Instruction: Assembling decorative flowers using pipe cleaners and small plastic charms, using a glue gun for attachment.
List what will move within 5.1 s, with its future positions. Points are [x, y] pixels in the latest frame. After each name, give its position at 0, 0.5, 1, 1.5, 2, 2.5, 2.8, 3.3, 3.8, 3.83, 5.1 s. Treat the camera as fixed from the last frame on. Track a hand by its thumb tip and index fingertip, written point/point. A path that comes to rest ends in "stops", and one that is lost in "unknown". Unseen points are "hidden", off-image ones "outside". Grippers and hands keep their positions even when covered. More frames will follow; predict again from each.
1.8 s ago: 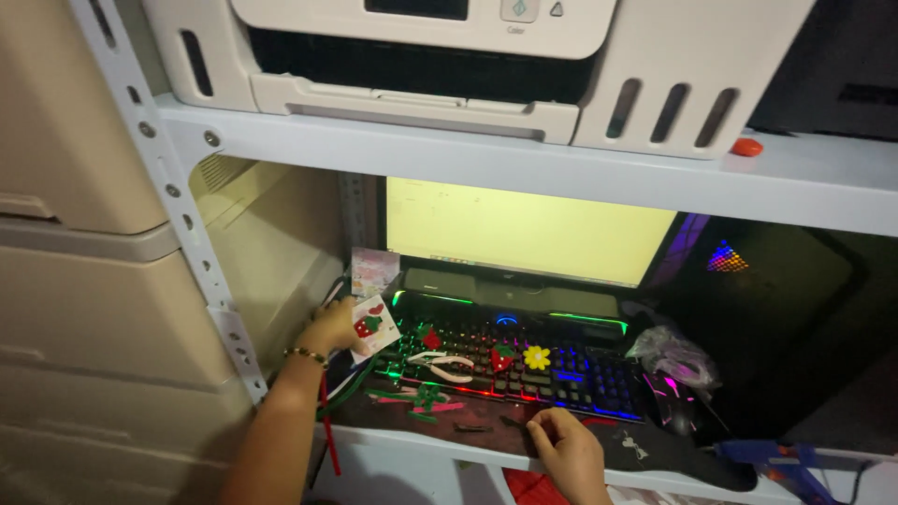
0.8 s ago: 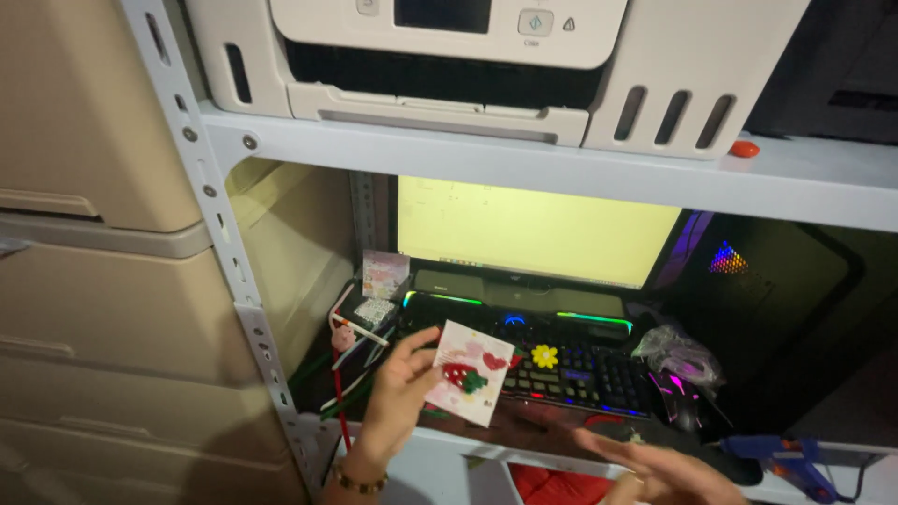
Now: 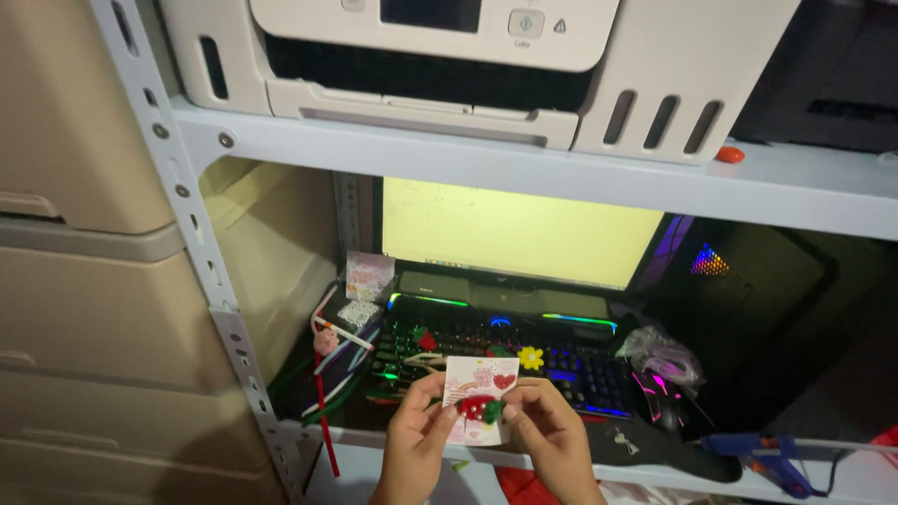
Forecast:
pink card with strawberry clip: [478, 401] [484, 414] [482, 415] [482, 417] [488, 424] [485, 433] [486, 433] [497, 425] [510, 431] [512, 432] [583, 355]
left hand: [452, 415]/[450, 378] [458, 426]/[456, 378] [474, 447]/[477, 405] [475, 446]/[476, 402] [482, 446]/[483, 408] [478, 437]/[486, 421] [477, 434]/[482, 416] [485, 445]/[484, 417] [509, 454]/[500, 429] [508, 454]/[497, 424] [440, 382]/[434, 361]
right hand: [511, 415]/[507, 404] [514, 427]/[504, 425] [514, 425]/[499, 426] [512, 425]/[507, 425] [511, 434]/[523, 386] [504, 438]/[499, 412] [506, 434]/[503, 412] [516, 425]/[511, 409] [529, 440]/[528, 415] [528, 442]/[529, 415] [613, 375]/[606, 365]

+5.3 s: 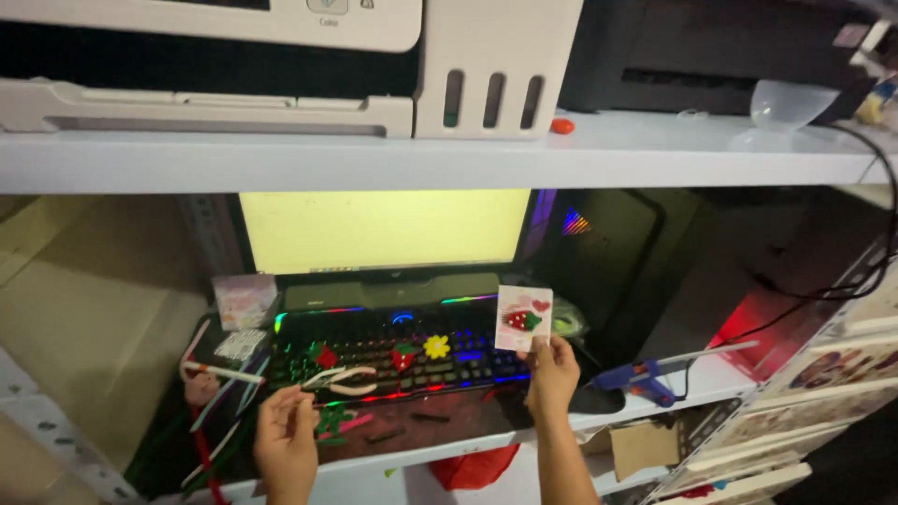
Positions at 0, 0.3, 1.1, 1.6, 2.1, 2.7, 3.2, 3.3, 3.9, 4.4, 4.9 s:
pink card with strawberry clip: [523, 318] [527, 329] [523, 332] [487, 341] [318, 391] [209, 337] [285, 365] [325, 395] [383, 431] [388, 428] [280, 365]
left hand: [308, 407]/[296, 389] [311, 408]/[300, 389] [308, 412]/[304, 398] [311, 407]/[309, 397] [290, 407]/[287, 399] [177, 338]/[185, 333] [258, 362]/[269, 352] [298, 399]/[296, 385] [352, 428]/[366, 412] [357, 426]/[370, 410] [254, 363]/[252, 358]
right hand: [542, 338]/[542, 332] [540, 351]/[541, 342] [536, 354]/[537, 344] [509, 356]/[504, 348] [427, 402]/[420, 386] [468, 392]/[465, 383] [455, 399]/[453, 390] [426, 426]/[422, 408] [412, 434]/[407, 424] [417, 428]/[411, 425] [467, 391]/[464, 389]

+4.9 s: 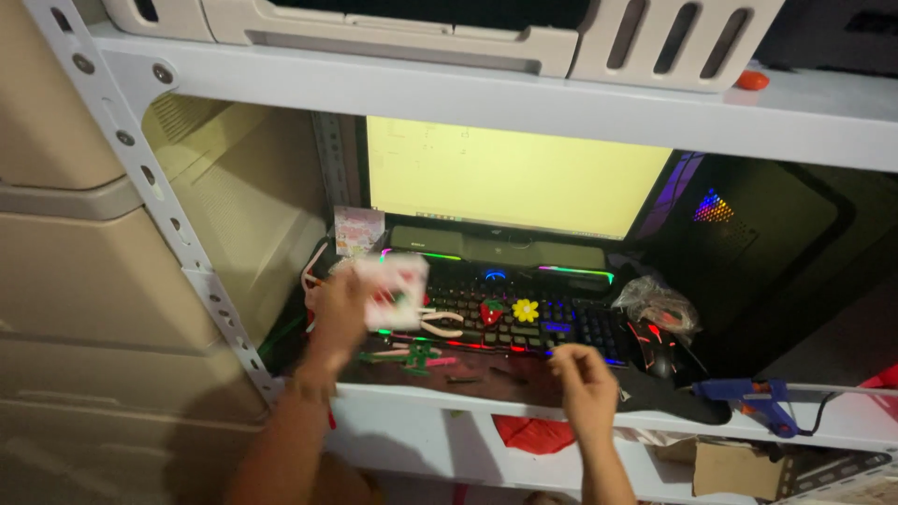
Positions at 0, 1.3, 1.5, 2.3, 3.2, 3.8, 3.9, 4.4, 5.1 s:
pink card with strawberry clip: [389, 292] [350, 271] stops
red pipe-cleaner strawberry with white dots: [491, 311] [491, 311] [491, 311] [501, 314] [519, 366] [514, 369] stops
left hand: [368, 285]/[367, 281] [446, 355]/[454, 337] [470, 344]/[475, 327] [498, 313]/[501, 305] [511, 366]/[517, 358] [506, 359]/[509, 354] [505, 357]/[511, 355] [497, 370]/[509, 363] [492, 376]/[506, 363]
right hand: [561, 357]/[557, 354] [526, 387]/[528, 375] [531, 377]/[531, 376] [533, 379]/[535, 369] [528, 376]/[528, 379] [531, 380]/[524, 369] [530, 378]/[525, 368] [531, 378]/[523, 366] [522, 381]/[520, 367]

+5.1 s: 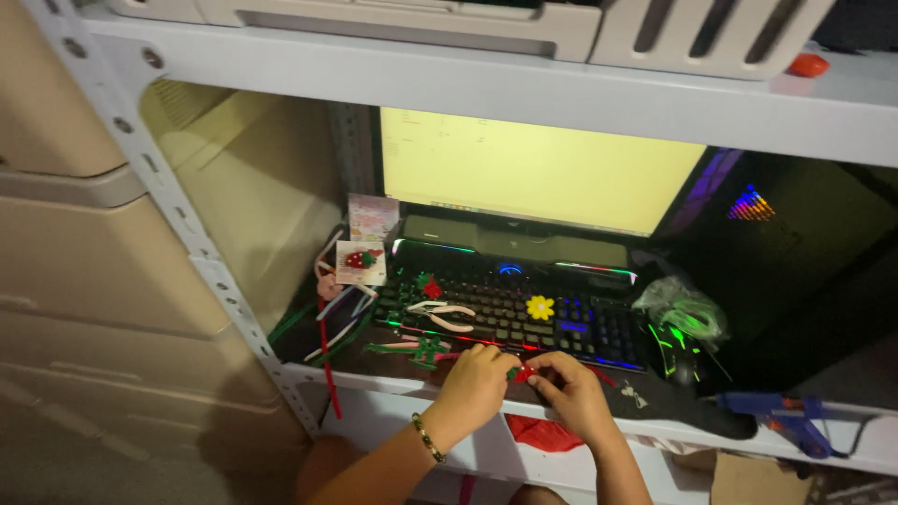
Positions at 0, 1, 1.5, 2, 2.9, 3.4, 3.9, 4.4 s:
long green pipe cleaner: [292, 323] [292, 323] [292, 323] [292, 323] [276, 328] [322, 275] [280, 298] [280, 298]
long red pipe cleaner: [327, 362] [327, 362] [327, 362] [327, 362] [327, 362] [326, 346] [337, 302] [334, 314]
left hand: [502, 378]/[516, 366] [394, 351]/[399, 345] [397, 365]/[402, 359] [419, 366]/[426, 353] [314, 322]/[312, 323] [286, 254]/[291, 248] [353, 327]/[342, 312] [328, 330]/[325, 327]
right hand: [534, 384]/[531, 369] [554, 369]/[551, 357] [572, 370]/[566, 360] [534, 386]/[530, 373] [531, 388]/[530, 380] stops

